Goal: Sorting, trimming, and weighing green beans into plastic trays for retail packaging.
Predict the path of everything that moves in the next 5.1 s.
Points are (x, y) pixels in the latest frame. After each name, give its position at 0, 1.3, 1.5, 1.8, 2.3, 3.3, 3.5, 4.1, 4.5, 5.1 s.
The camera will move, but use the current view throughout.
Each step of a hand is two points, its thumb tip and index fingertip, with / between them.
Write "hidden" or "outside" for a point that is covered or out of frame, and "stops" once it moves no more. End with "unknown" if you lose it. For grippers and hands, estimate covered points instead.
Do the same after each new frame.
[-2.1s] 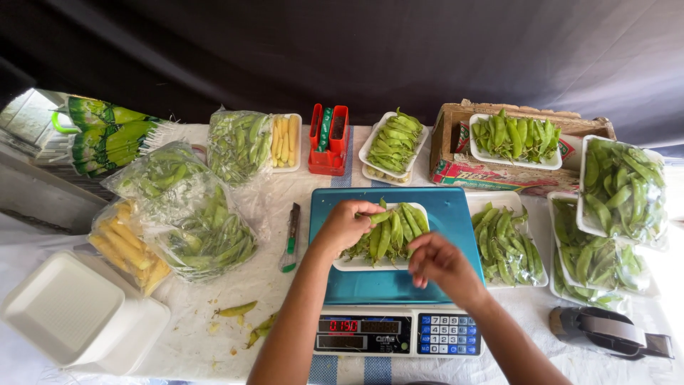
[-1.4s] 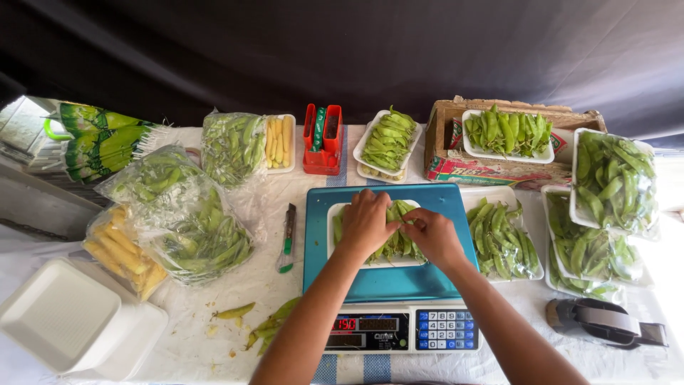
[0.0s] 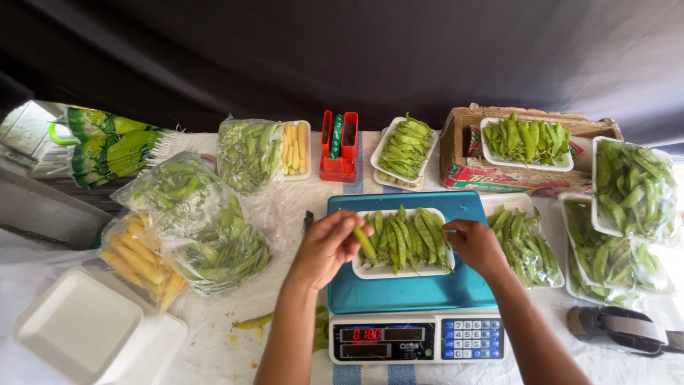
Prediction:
clear plastic bag of green beans: (222, 251) (243, 249) (246, 255) (246, 264) (223, 256) (218, 253) stops
large handful of green beans: hidden hidden hidden hidden (198, 215) (213, 229) (261, 240) (286, 275) (283, 269) (283, 269)
left hand: (350, 222)/(360, 223) (237, 222)/(235, 219) (232, 235)/(236, 226) (226, 249)/(241, 215) (198, 240)/(210, 199) (216, 216)/(227, 192) (275, 229)/(277, 214) (279, 278)/(274, 268) (243, 317)/(241, 316) (278, 287)/(273, 285)
right hand: (448, 235)/(442, 228) (262, 325)/(257, 317) (269, 317)/(264, 311) (273, 291)/(268, 290) (243, 292)/(261, 277) (269, 208)/(237, 215) (300, 219)/(279, 222) (310, 255)/(315, 256) (310, 244)/(304, 245) (300, 243)/(307, 240)

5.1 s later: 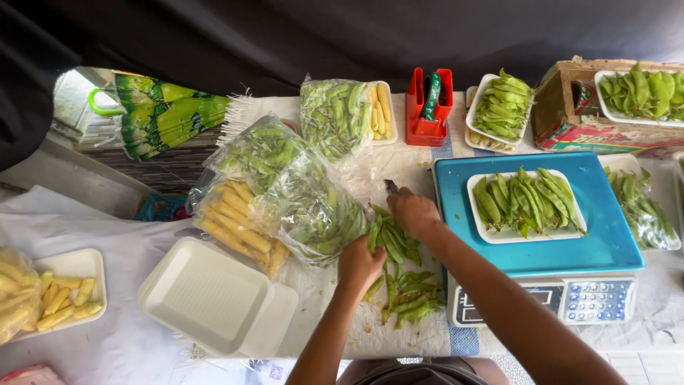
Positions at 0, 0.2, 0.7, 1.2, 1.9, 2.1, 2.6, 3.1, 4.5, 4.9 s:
green bean pod: hidden hidden (379, 222) (425, 213) (500, 197) (510, 185) (537, 154) (521, 149) hidden hidden
green bean pod: hidden hidden hidden (405, 189) (580, 172) (557, 182) (555, 186) (557, 180) (554, 178) hidden
left hand: (386, 251)/(375, 250) (412, 235)/(398, 224) (365, 215)/(363, 219) (405, 246)/(386, 237) (499, 203)/(514, 193) (521, 206)/(538, 199) (555, 155)/(552, 174) (539, 151)/(541, 157) (539, 187)/(554, 189) (523, 188)/(538, 181)
right hand: (394, 207)/(398, 204) (407, 198)/(405, 199) (401, 205)/(391, 204) (406, 203)/(401, 187) (592, 176)/(573, 155) (559, 199)/(561, 173) (563, 186)/(557, 184) (580, 196)/(571, 185) (558, 191)/(556, 178) (562, 193)/(558, 184)

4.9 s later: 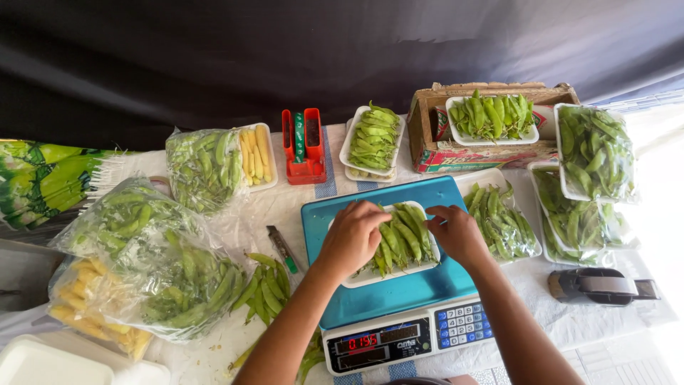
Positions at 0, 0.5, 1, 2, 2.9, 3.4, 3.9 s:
small bunch of green beans: hidden hidden hidden hidden (264, 296) (260, 285) (295, 267)
green bean pod: hidden hidden hidden hidden (279, 274) (294, 298) (380, 268)
left hand: (377, 229)/(391, 220) (382, 228)/(389, 219) (345, 228)/(352, 216) (276, 304)/(269, 314) (270, 309)/(273, 313) (278, 289)/(277, 293) (308, 270)/(307, 269)
right hand: (426, 224)/(425, 214) (423, 224)/(425, 214) (424, 222)/(429, 214) (306, 329)/(293, 335) (298, 284)/(293, 277) (300, 304)/(297, 292) (393, 271)/(391, 268)

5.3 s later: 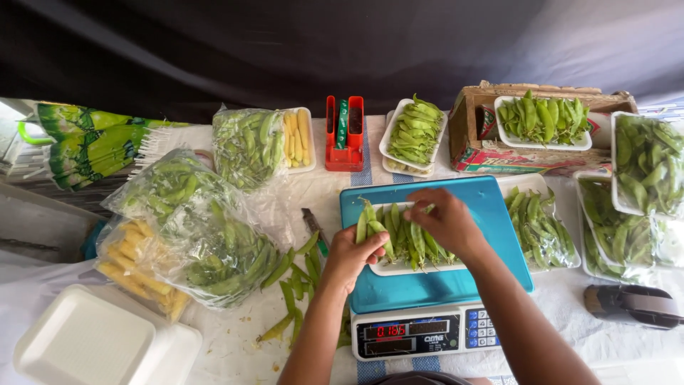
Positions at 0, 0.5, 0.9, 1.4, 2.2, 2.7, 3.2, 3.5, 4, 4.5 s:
small bunch of green beans: (370, 227) (379, 215) (394, 228) (398, 212) (388, 217) (395, 218) hidden hidden hidden hidden
green bean pod: hidden hidden hidden hidden hidden hidden (315, 241) (309, 249) (405, 199) (428, 213)
left hand: (388, 238)/(381, 234) (390, 233)/(386, 224) (394, 226)/(401, 221) (405, 231)/(410, 220) (397, 219)/(382, 201) (409, 224)/(389, 207) (311, 249)/(312, 241) (302, 252)/(301, 243) (290, 274)/(290, 275) (359, 243)/(355, 236)
right hand: (408, 220)/(406, 206) (435, 218)/(427, 212) (439, 224)/(441, 223) (408, 211)/(410, 193) (417, 226)/(415, 210) (417, 229)/(414, 210) (355, 238)/(343, 231) (321, 251)/(317, 244) (402, 213)/(391, 191) (431, 219)/(434, 208)

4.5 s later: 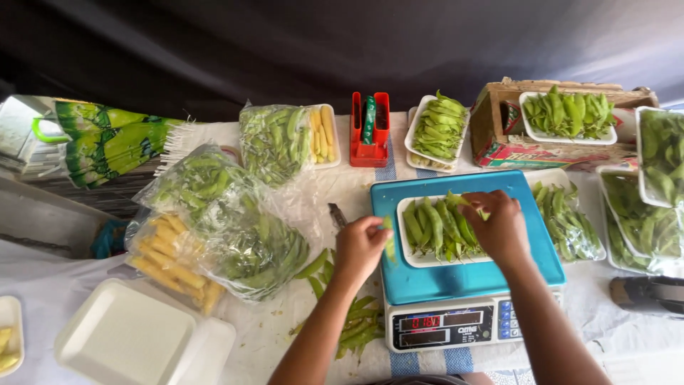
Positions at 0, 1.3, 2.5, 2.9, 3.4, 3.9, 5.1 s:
green bean pod: (388, 237) (344, 254) (451, 207) (451, 210) hidden hidden hidden
left hand: (389, 232)/(384, 226) (336, 257)/(340, 255) (446, 221)/(431, 225) (438, 216)/(430, 219) (440, 217)/(429, 221) (459, 228)/(446, 213) (310, 303)/(307, 299)
right hand: (460, 208)/(463, 197) (364, 257)/(355, 245) (462, 221)/(465, 217) (465, 223)/(465, 219) (471, 216)/(470, 210) (479, 231)/(481, 219) (447, 221)/(425, 209)

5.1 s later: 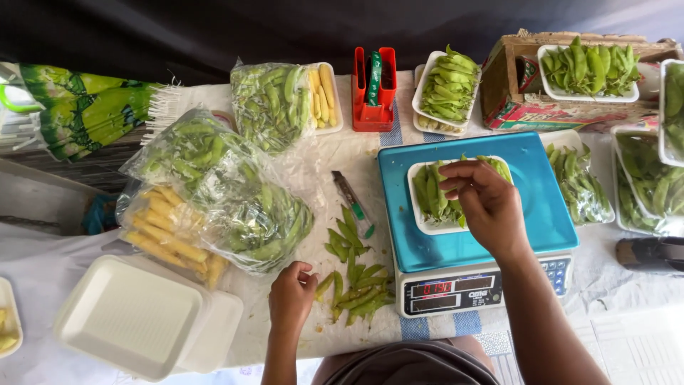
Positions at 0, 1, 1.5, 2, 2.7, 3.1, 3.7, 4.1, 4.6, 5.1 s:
pair of green bean pods: hidden (357, 223) (375, 219) (382, 217) (385, 220) (381, 222) (378, 227) (376, 233) (457, 239) (487, 175)
small bunch of green beans: hidden hidden hidden hidden (327, 284) (357, 272) (335, 278) (343, 272) (369, 245) (391, 244)
left hand: (315, 276)/(312, 272) (342, 247)/(333, 237) (345, 256)/(352, 237) (343, 264)/(344, 241) (332, 274)/(325, 271) (358, 280)/(354, 276) (332, 273)/(332, 265) (353, 261)/(353, 250) (376, 227)/(374, 229) (394, 229)/(400, 224)
right hand: (466, 188)/(442, 175) (369, 223)/(367, 217) (389, 222)/(386, 216) (396, 218)/(400, 213) (397, 222)/(400, 216) (389, 223)/(394, 217) (388, 229)/(391, 224) (384, 233)/(390, 233) (470, 228)/(452, 224) (485, 185)/(486, 173)

